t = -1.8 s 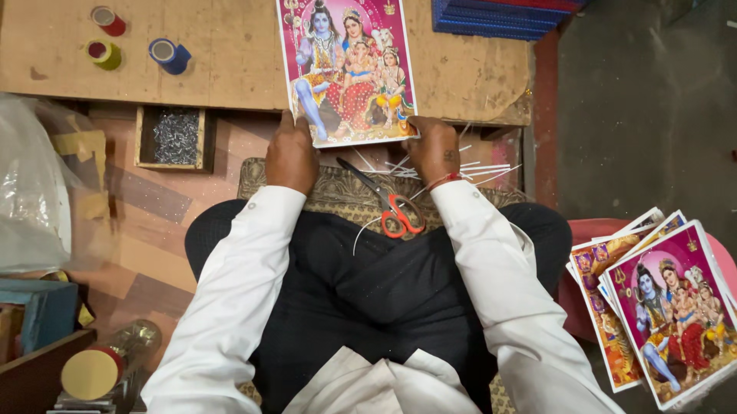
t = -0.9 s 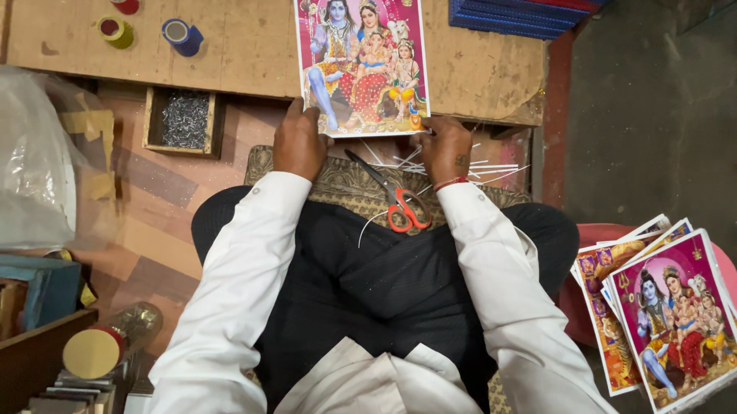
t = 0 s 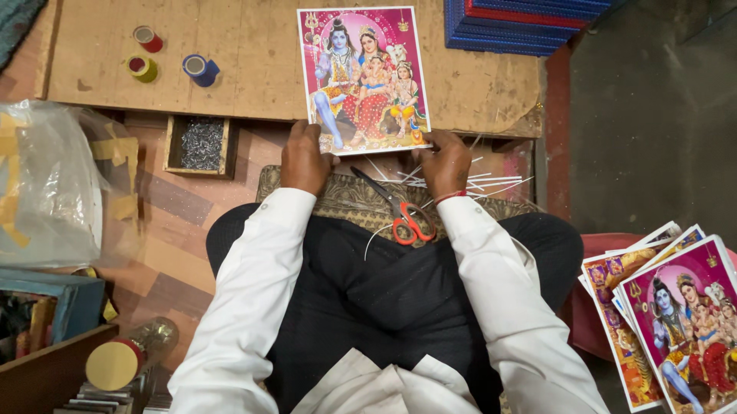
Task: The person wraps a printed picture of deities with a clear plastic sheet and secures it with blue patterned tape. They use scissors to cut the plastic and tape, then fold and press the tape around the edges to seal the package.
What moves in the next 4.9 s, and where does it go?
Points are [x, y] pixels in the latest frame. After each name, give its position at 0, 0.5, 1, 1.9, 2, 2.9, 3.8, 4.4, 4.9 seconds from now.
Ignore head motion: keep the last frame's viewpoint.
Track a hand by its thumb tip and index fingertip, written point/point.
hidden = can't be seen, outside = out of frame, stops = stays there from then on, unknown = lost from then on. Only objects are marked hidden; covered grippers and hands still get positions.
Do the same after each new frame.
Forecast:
left hand: [333, 158]/[319, 133] [333, 153]/[321, 125] [335, 157]/[318, 144] [328, 157]/[320, 140] [330, 157]/[320, 143] [324, 154]/[320, 142] [330, 154]/[321, 148] [334, 151]/[323, 122] [200, 87]/[195, 65]
right hand: [418, 151]/[426, 135] [422, 147]/[428, 132] [422, 148]/[429, 133] [415, 151]/[420, 132] [417, 148]/[420, 132] [423, 147]/[422, 133] [423, 144]/[426, 130] [427, 143]/[434, 127] [449, 175]/[459, 163]

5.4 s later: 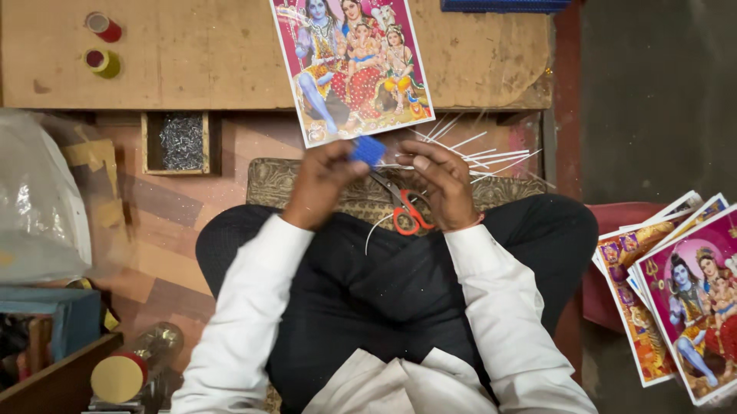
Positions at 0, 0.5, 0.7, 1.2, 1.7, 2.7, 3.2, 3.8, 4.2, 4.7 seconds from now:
roll of blue dotted tape: [367, 151] [383, 171] [376, 174] [297, 175] [293, 165] [292, 158] [292, 157] [295, 156] [292, 162] [295, 162]
left hand: [361, 166]/[360, 158] [382, 185]/[376, 179] [385, 191]/[373, 180] [325, 173]/[304, 177] [310, 159]/[292, 153] [309, 155]/[301, 155] [309, 155]/[301, 153] [311, 154]/[303, 155] [312, 153]/[308, 151] [322, 146]/[312, 145]
right hand: [421, 160]/[409, 145] [393, 175]/[394, 163] [390, 175]/[391, 170] [425, 136]/[428, 140] [433, 133]/[435, 138] [433, 128]/[435, 135] [436, 124]/[437, 134] [436, 124]/[437, 135] [439, 125]/[440, 119] [364, 161]/[353, 140]

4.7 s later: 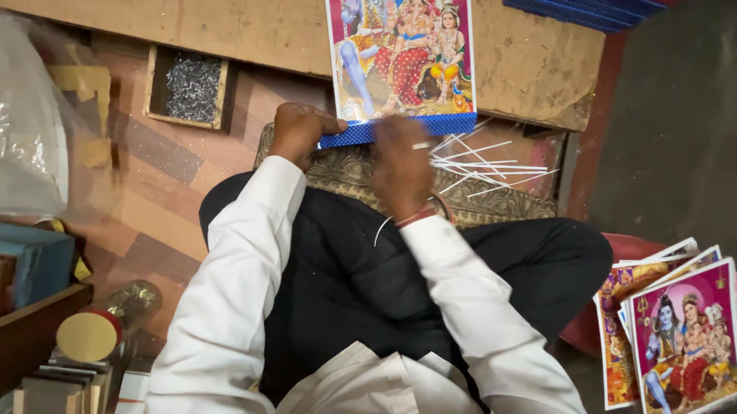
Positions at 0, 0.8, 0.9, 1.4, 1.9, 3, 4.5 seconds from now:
roll of blue dotted tape: [317, 140] [338, 134] [338, 134] [333, 134] [332, 136] [334, 137] [330, 141]
left hand: [343, 125]/[332, 122] [336, 121]/[332, 97] [334, 119]/[348, 83] [333, 118]/[349, 91] stops
right hand: [385, 150]/[380, 126] [447, 139]/[458, 112] [448, 137]/[458, 111] [453, 134]/[459, 110] [418, 211]/[428, 189] [551, 114]/[551, 112] [364, 229]/[362, 193]

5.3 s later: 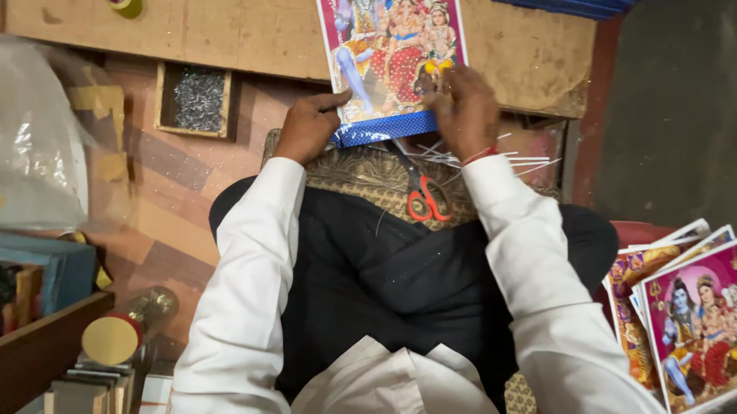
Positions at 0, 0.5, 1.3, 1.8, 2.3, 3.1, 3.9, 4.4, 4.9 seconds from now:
pink deity picture with clear plastic cover: [394, 51] [393, 53] [390, 40] [420, 19] [484, 160] [443, 357] [428, 395] [466, 397] [441, 412]
roll of blue dotted tape: [332, 138] [299, 104] [233, 35] stops
left hand: [335, 117]/[344, 95] [300, 91]/[305, 32] [346, 85]/[349, 89] [406, 117]/[419, 101] [404, 244]/[360, 171] [347, 301]/[349, 324] [344, 310]/[352, 325] [324, 331]/[350, 319] [326, 351]/[329, 334]
right hand: [434, 98]/[447, 72] [405, 106]/[425, 82] [417, 102]/[449, 71] [438, 162]/[443, 134] [596, 177]/[606, 150] [558, 288]/[549, 309] [468, 353]/[464, 357] [368, 390]/[360, 373] [566, 387]/[568, 383]

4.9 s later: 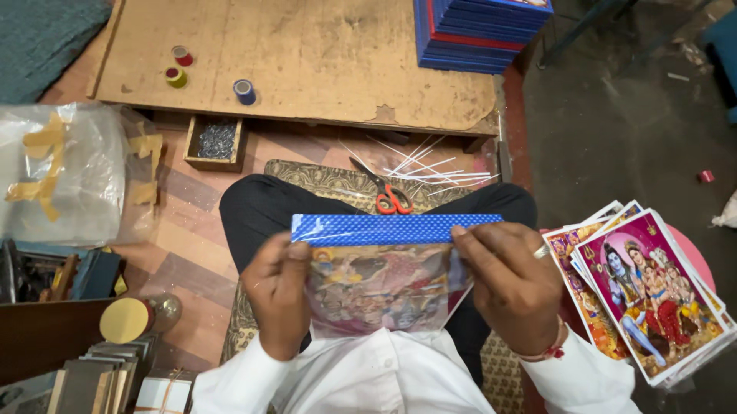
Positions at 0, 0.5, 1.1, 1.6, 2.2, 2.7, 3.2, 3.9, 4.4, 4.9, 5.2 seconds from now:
pink deity picture with clear plastic cover: [386, 279] [423, 279] [394, 278] [423, 284] [434, 294] [408, 287] [403, 278] [367, 188] [355, 84] [355, 94] [352, 86]
left hand: [299, 235]/[305, 244] [387, 270]/[399, 240] [310, 262]/[323, 226] [391, 264]/[409, 226] [388, 253]/[398, 237] [335, 239]/[338, 231] [313, 218]/[318, 203] [278, 98]/[294, 104] [324, 143]/[325, 147] [335, 159]/[332, 160] [339, 152]/[339, 156]
right hand: [471, 250]/[460, 229] [453, 258]/[440, 238] [459, 247]/[449, 227] [471, 239]/[465, 221] [427, 251]/[418, 235] [474, 234]/[464, 224] [495, 213]/[477, 213] [431, 250]/[423, 241] [395, 129]/[389, 124] [382, 165]/[378, 168] [385, 154]/[383, 159]

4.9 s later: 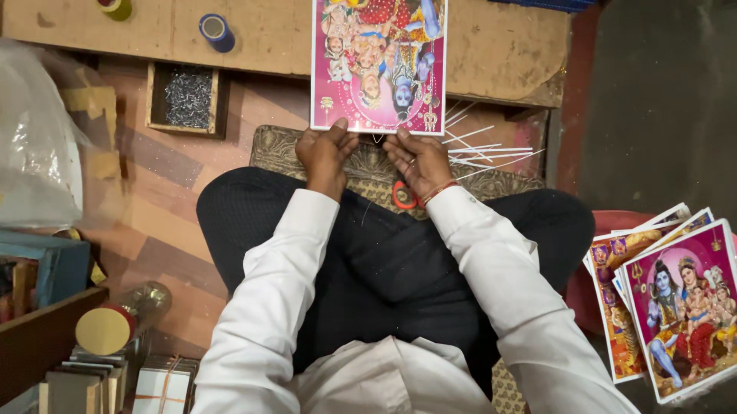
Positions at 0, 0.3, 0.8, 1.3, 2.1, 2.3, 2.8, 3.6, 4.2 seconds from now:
pink deity picture with clear plastic cover: [379, 53] [375, 39] [378, 30] stops
roll of blue dotted tape: [217, 32] [217, 32] [217, 32] [216, 31] [383, 151] [383, 155] [382, 154] [305, 138] [303, 135]
left hand: [344, 120]/[340, 119] [350, 112]/[349, 114] [359, 116]/[357, 116] [223, 48]/[210, 21] [376, 165]/[375, 154] [378, 168]/[377, 157] [388, 169]/[378, 165] [319, 136]/[310, 133] [318, 134]/[313, 135]
right hand: [402, 131]/[396, 132] [407, 116]/[404, 122] [388, 125]/[382, 123] [371, 168]/[377, 174] [393, 160]/[390, 136] [395, 156]/[394, 142] [392, 149]/[394, 150] [449, 124]/[451, 128] [448, 122]/[450, 127]

